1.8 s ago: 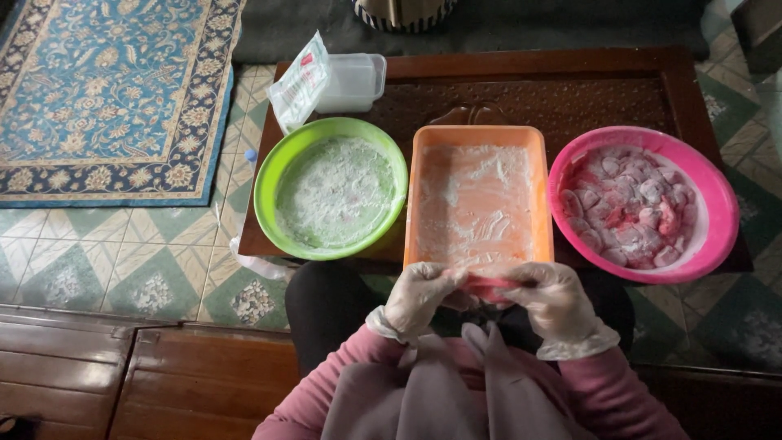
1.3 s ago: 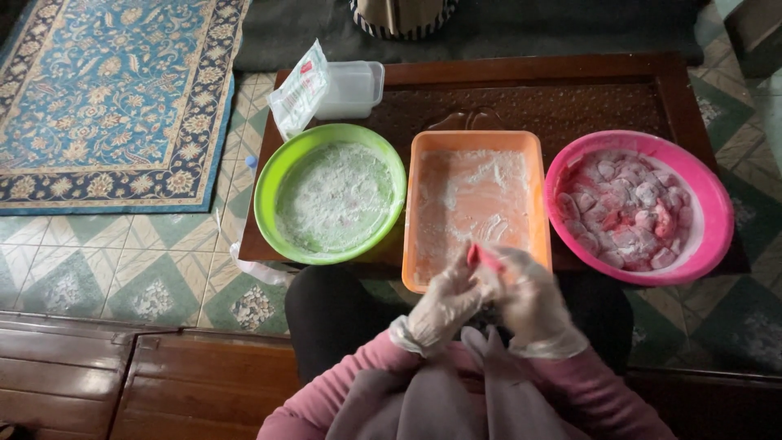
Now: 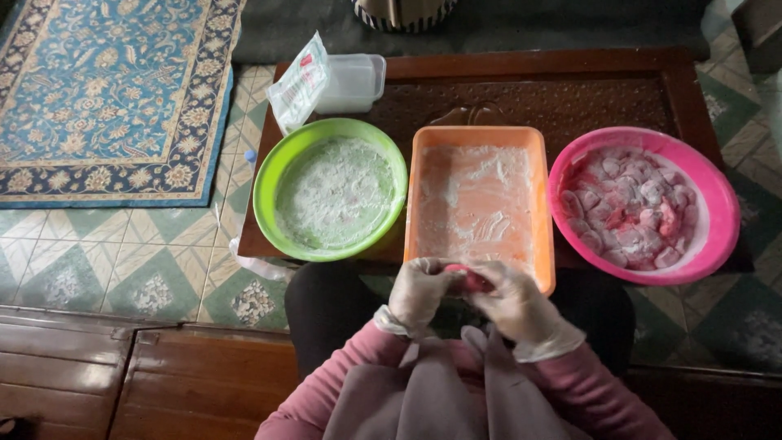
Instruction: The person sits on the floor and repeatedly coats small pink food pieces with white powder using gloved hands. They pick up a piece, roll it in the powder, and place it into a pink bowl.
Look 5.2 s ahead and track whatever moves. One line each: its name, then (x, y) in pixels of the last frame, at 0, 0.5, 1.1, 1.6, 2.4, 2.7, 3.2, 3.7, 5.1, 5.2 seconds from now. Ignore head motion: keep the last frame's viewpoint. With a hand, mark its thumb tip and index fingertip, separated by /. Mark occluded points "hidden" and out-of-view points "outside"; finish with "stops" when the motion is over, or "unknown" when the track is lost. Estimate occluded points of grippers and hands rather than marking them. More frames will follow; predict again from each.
pink dough piece: (467, 277) (473, 282) (477, 274) (455, 264) (465, 271) (470, 282) (464, 259) (474, 277) (475, 275) (470, 281)
left hand: (471, 271)/(470, 265) (484, 277)/(483, 277) (495, 278)/(488, 265) (464, 255)/(460, 248) (476, 273)/(470, 265) (467, 254)/(478, 273) (494, 257)/(491, 245) (464, 268)/(472, 257) (497, 274)/(494, 269) (486, 282)/(487, 283)
right hand: (463, 290)/(459, 262) (471, 287)/(465, 272) (472, 273)/(465, 262) (464, 278)/(483, 240) (475, 293)/(475, 260) (464, 306)/(456, 254) (458, 265)/(461, 250) (451, 288)/(462, 240) (460, 282)/(460, 273) (467, 286)/(464, 278)

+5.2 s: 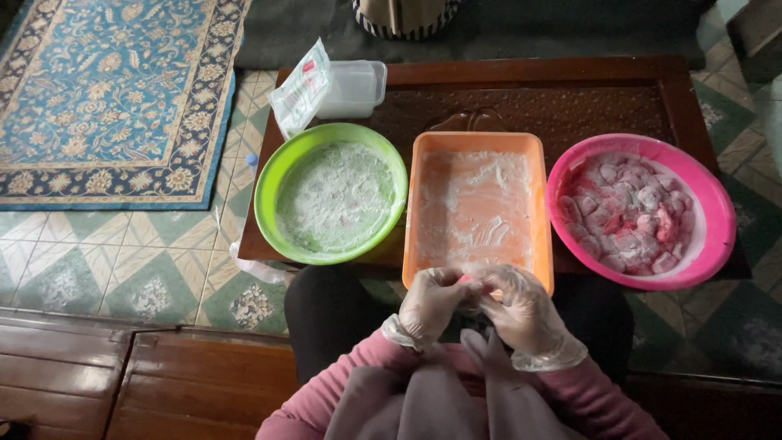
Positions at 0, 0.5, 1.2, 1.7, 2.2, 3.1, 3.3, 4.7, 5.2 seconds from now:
pink dough piece: (469, 282) (485, 277) (454, 267) (470, 290) (485, 290) (456, 270) (470, 284) (457, 272) (468, 285)
left hand: (485, 284)/(486, 285) (466, 266)/(466, 273) (458, 258)/(460, 250) (494, 296)/(487, 292) (465, 283)/(468, 286) (465, 259)/(470, 255) (491, 282)/(490, 285) (457, 268)/(469, 262) (480, 289)/(485, 282)
right hand: (466, 288)/(464, 279) (508, 282)/(515, 265) (514, 277)/(512, 241) (459, 292)/(458, 271) (503, 296)/(503, 286) (481, 290)/(492, 250) (451, 294)/(458, 261) (494, 285)/(492, 263) (468, 284)/(465, 271)

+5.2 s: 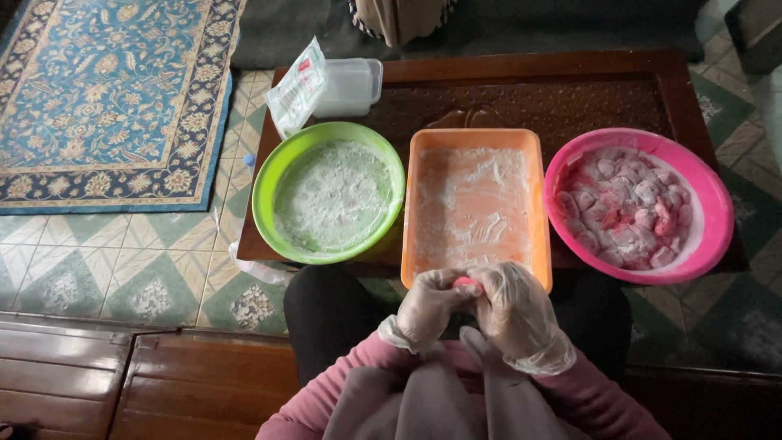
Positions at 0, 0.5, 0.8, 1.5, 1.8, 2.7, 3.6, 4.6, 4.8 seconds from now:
pink dough piece: (467, 285) (486, 282) (490, 265) (472, 289) (476, 293) (467, 265) (471, 296) (475, 281) (467, 274)
left hand: (479, 288)/(484, 282) (462, 266)/(459, 278) (509, 296)/(505, 258) (492, 293)/(491, 277) (480, 301)/(483, 293) (492, 282)/(487, 257) (477, 297)/(476, 298) (466, 282)/(468, 266) (468, 272)/(468, 266)
right hand: (467, 283)/(464, 271) (504, 286)/(513, 273) (479, 275)/(489, 262) (461, 286)/(461, 275) (475, 304)/(481, 296) (464, 277)/(472, 274) (469, 301)/(466, 290) (478, 282)/(482, 269) (466, 273)/(468, 267)

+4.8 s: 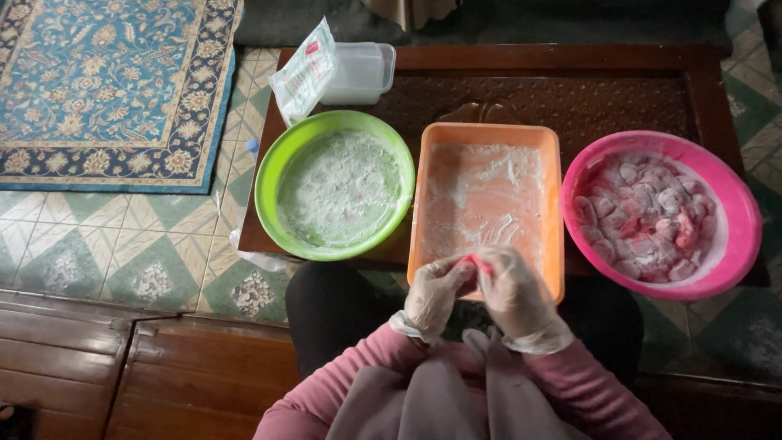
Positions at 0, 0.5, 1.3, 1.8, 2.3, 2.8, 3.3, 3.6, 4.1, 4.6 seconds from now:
pink dough piece: (474, 264) (463, 267) (446, 257) (377, 213) (366, 203) (447, 220) hidden hidden hidden hidden
left hand: (475, 262)/(475, 256) (472, 264)/(470, 253) (445, 246)/(445, 235) (372, 203)/(375, 190) (371, 204)/(366, 206) (452, 211)/(457, 216) (460, 225)/(484, 217) (456, 192)/(496, 222) (448, 200)/(491, 219) (442, 217)/(492, 223)
right hand: (473, 263)/(476, 257) (476, 272)/(484, 243) (495, 285)/(503, 229) (536, 283)/(535, 260) (528, 289)/(527, 274) (506, 246)/(512, 230) (439, 280)/(444, 235) (451, 241)/(469, 207) (431, 261)/(442, 208) (438, 260)/(442, 211)

